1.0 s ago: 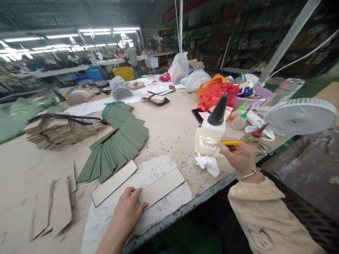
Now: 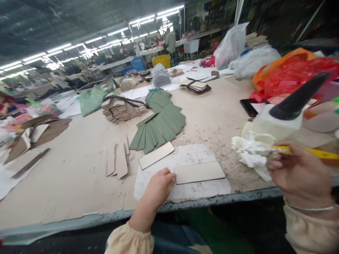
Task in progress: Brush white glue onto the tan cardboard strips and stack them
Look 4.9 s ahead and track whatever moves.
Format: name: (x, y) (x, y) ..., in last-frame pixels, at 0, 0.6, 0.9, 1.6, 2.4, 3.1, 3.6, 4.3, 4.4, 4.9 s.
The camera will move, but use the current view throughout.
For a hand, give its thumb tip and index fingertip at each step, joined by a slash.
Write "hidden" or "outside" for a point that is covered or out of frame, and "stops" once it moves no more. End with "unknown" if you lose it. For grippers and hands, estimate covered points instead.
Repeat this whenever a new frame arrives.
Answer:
yellow-handled glue brush: (246, 155) (199, 169) (197, 170) (216, 169) (215, 168) (229, 163) (218, 165) (217, 163) (226, 161) (240, 160)
cream panel with dark edges: (199, 173) (192, 175) (192, 175) (201, 178) (197, 173) (197, 171) (196, 170) (196, 170) stops
left hand: (172, 179)/(176, 178) (174, 185)/(175, 189) (174, 185)/(175, 190) (178, 183)/(178, 187) stops

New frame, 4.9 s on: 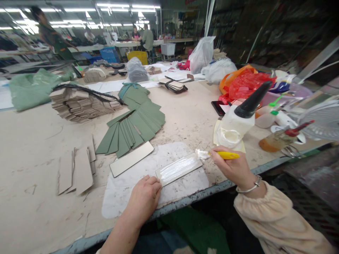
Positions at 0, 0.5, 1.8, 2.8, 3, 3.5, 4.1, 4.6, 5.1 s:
yellow-handled glue brush: (218, 155) (200, 166) (202, 169) (182, 173) (204, 158) (205, 155) (205, 151) stops
cream panel with dark edges: (180, 169) (179, 170) (178, 169) (175, 170) (178, 169) (174, 173) stops
left hand: (159, 187)/(162, 190) (159, 187)/(162, 190) (159, 188)/(161, 191) (159, 187)/(161, 192) (157, 189)/(157, 195) (102, 175)/(95, 169) (89, 184)/(79, 183) (70, 184)/(70, 183) (89, 184)/(86, 183)
right hand: (213, 153)/(211, 156) (197, 166)/(194, 168) (197, 169)/(195, 170) (179, 171)/(178, 175) (198, 155)/(196, 157) unknown

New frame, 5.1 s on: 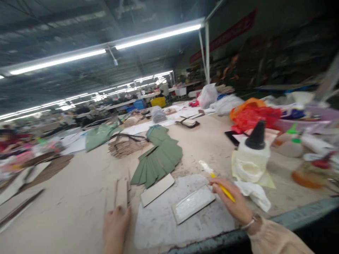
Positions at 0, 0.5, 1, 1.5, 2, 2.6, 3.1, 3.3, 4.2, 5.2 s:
yellow-handled glue brush: (218, 181) (216, 183) (216, 183) (216, 180) (215, 179) (213, 181) (213, 182) (212, 183) stops
tan cardboard strip: hidden hidden (119, 197) (154, 188) (192, 202) stops
left hand: (129, 210)/(126, 210) (128, 208)/(120, 210) (119, 210)/(117, 211) (143, 197)/(149, 197) (174, 198)/(182, 205) (175, 221)/(179, 221) (177, 221)/(180, 224) stops
right hand: (218, 189)/(213, 185) (214, 192)/(210, 185) (214, 192)/(210, 186) (212, 188)/(209, 183) (209, 189)/(210, 182) (208, 189)/(209, 184) (208, 190)/(208, 185) stops

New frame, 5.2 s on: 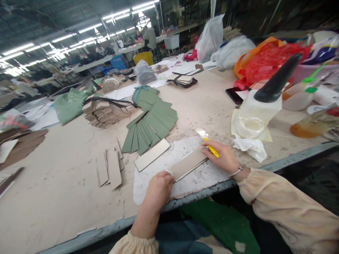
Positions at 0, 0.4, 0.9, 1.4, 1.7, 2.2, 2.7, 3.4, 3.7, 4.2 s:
yellow-handled glue brush: (208, 144) (208, 143) (207, 144) (206, 144) (210, 143) (194, 166) (202, 157) (207, 154) (210, 148) (215, 140)
cream panel with dark edges: (191, 169) (190, 167) (190, 166) (189, 166) (191, 165) (191, 164) (190, 163) (189, 164) (189, 164) (190, 162)
left hand: (173, 179)/(176, 182) (172, 179)/(175, 184) (172, 180)/(176, 183) (172, 180)/(176, 182) (172, 179)/(176, 182) (171, 179)/(175, 182) (188, 177)/(184, 165) (180, 172)/(176, 163) (181, 175)/(173, 170) (177, 167)/(166, 158)
right hand: (205, 150)/(203, 146) (205, 150)/(202, 146) (204, 151)/(201, 146) (203, 152)/(201, 146) (205, 151)/(202, 147) (192, 180)/(190, 171) (199, 169)/(198, 161) (205, 162)/(203, 158) (207, 158)/(205, 152) (206, 155)/(208, 143)

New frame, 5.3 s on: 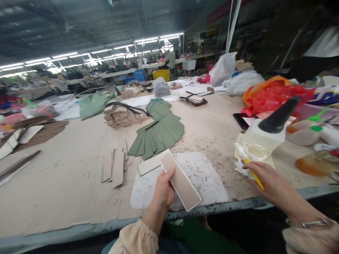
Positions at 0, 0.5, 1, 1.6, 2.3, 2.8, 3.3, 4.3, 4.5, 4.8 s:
yellow-handled glue brush: (250, 168) (225, 163) (201, 172) (200, 185) (199, 174) (201, 180) (204, 187) (195, 187) (193, 197) (204, 186)
cream panel with dark edges: (181, 181) (192, 192) (190, 192) (180, 189) (185, 195) (180, 191) (175, 186) (178, 190) (174, 189) (173, 185)
tan cardboard strip: (181, 181) (192, 192) (190, 192) (180, 189) (185, 195) (180, 191) (175, 186) (178, 190) (174, 189) (173, 185)
crumpled white tissue: (242, 167) (208, 166) (190, 172) (187, 188) (191, 175) (192, 182) (193, 191) (187, 190) (187, 197) (192, 189)
left hand: (175, 168)/(175, 164) (191, 174)/(191, 176) (188, 172)/(188, 172) (177, 171)/(177, 172) (184, 175)/(185, 176) (178, 172)/(178, 174) (171, 170)/(172, 171) (176, 172)/(175, 173) (172, 171)/(172, 172) (169, 170)/(170, 171)
right hand: (248, 177)/(243, 167) (216, 170)/(220, 164) (203, 181)/(195, 177) (202, 192)/(197, 191) (202, 181)/(195, 177) unknown

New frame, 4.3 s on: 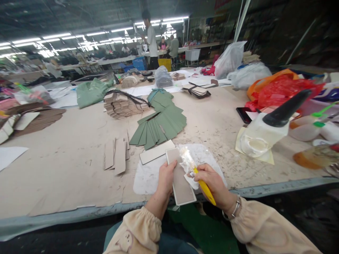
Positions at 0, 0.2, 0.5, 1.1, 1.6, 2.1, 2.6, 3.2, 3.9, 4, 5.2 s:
yellow-handled glue brush: (199, 176) (196, 184) (208, 174) (198, 182) (216, 156) (223, 151) (226, 147) (230, 143) (238, 140) (237, 141) (179, 165)
cream panel with dark edges: (181, 178) (177, 177) (176, 174) (182, 179) (198, 184) (175, 175) (102, 183) (87, 183) stops
tan cardboard strip: (181, 178) (177, 177) (176, 174) (182, 179) (198, 184) (175, 175) (102, 183) (87, 183) stops
crumpled white tissue: (191, 178) (190, 184) (196, 177) (191, 178) (204, 158) (213, 151) (218, 151) (224, 151) stops
cream panel with dark edges: hidden hidden hidden hidden hidden hidden hidden hidden (131, 127) (128, 128) (172, 175)
left hand: (180, 161)/(179, 162) (175, 160)/(175, 161) (173, 159)/(173, 161) (179, 162)/(179, 163) (190, 167)/(191, 167) (170, 158)/(171, 156) (106, 165)/(105, 165) (137, 146)/(133, 141) (121, 136)/(121, 132) (119, 138)/(118, 135) (161, 186)/(159, 178)
right hand: (196, 182)/(195, 183) (193, 192)/(192, 194) (205, 178)/(204, 181) (195, 188)/(194, 190) (214, 164)/(212, 161) (218, 160)/(218, 153) unknown

